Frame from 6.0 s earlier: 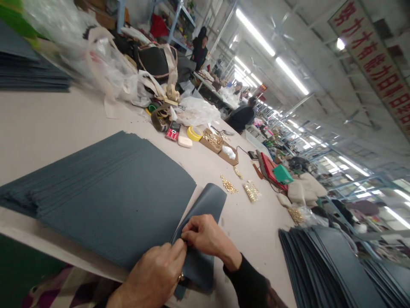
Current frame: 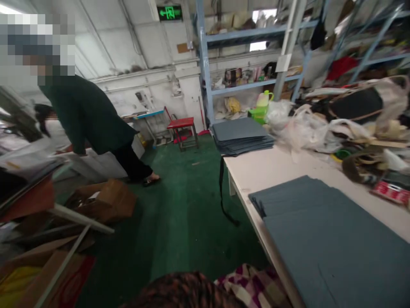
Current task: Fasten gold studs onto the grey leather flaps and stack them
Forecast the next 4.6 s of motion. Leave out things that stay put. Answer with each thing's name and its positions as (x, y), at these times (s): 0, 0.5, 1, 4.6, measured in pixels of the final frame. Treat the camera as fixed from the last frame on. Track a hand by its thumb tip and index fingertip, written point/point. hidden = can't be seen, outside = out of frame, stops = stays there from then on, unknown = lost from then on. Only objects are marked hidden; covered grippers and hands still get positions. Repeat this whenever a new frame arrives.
grey leather flap: (343, 252) (343, 252) outside hidden

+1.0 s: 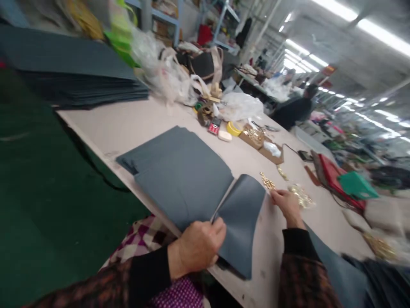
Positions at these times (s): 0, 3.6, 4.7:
grey leather flap: (238, 222) (320, 282) (305, 265)

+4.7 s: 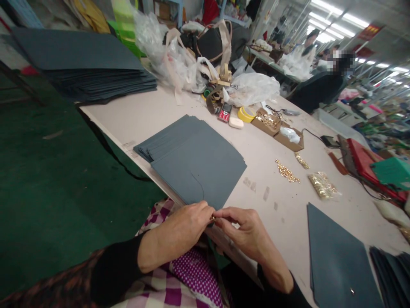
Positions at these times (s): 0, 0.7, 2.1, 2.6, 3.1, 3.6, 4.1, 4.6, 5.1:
grey leather flap: (200, 167) (200, 167) (199, 170) (210, 172) (255, 199) (252, 200) (253, 200) (252, 193) (260, 191)
handful of gold studs: (211, 219) (198, 205) (182, 192) (185, 189) hidden hidden hidden hidden hidden
left hand: (207, 222)/(211, 227) (203, 205)/(201, 217) (201, 186)/(203, 176) (205, 186)/(204, 178) (215, 213)/(232, 199) (213, 214)/(230, 202) (217, 218)/(234, 203) (224, 220)/(233, 210) (227, 214)/(235, 207)
right hand: (220, 220)/(210, 219) (205, 203)/(198, 203) (201, 174)/(201, 178) (204, 173)/(207, 174) (248, 190)/(246, 188) (298, 182)/(293, 182) (297, 174)/(291, 177) (236, 200)/(232, 203) (234, 197)/(233, 200)

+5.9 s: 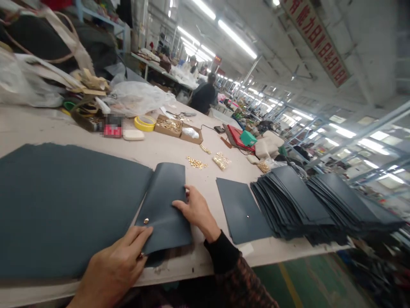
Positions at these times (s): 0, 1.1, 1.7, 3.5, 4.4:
grey leather flap: (167, 208) (245, 204) stops
grey leather flap: (67, 210) (67, 210) (67, 210) (167, 218) hidden
handful of gold studs: hidden (138, 252) outside hidden hidden
gold stud: (146, 221) (252, 213) stops
left hand: (137, 247)/(151, 230) (129, 258)/(141, 248) (14, 307)/(26, 282) (125, 263)/(148, 227) unknown
right hand: (174, 204)/(183, 186) (127, 256)/(132, 259) (86, 218)/(88, 217) (177, 192)/(175, 192) (200, 167)/(199, 169)

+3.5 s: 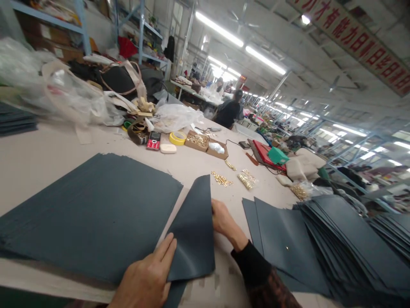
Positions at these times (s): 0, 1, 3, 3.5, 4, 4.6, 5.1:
grey leather flap: (192, 235) hidden (193, 229) (278, 233) (269, 234) (276, 235) (276, 235)
gold stud: hidden hidden (175, 237) (285, 242) (277, 243) (281, 245) (281, 245)
right hand: (203, 208)/(201, 207) (226, 184)/(225, 186) (201, 229)/(210, 204) (318, 248)/(314, 234) (302, 242)/(296, 230) (178, 267)/(167, 268) (164, 277)/(147, 291)

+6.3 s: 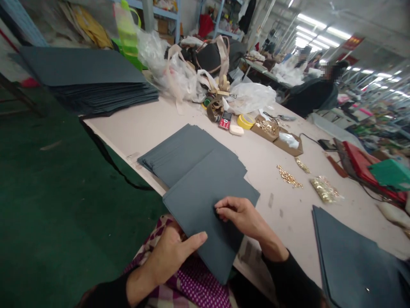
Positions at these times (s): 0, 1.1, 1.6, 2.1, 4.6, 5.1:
grey leather flap: (211, 210) (249, 222) (251, 222) (254, 222) outside outside
gold stud: (216, 209) hidden hidden hidden outside outside
left hand: (206, 230)/(208, 219) (225, 227)/(244, 215) unknown
right hand: (218, 210)/(215, 211) (273, 204)/(269, 202) (301, 185)/(299, 187) (317, 184)/(309, 185) outside (245, 240)/(233, 234)

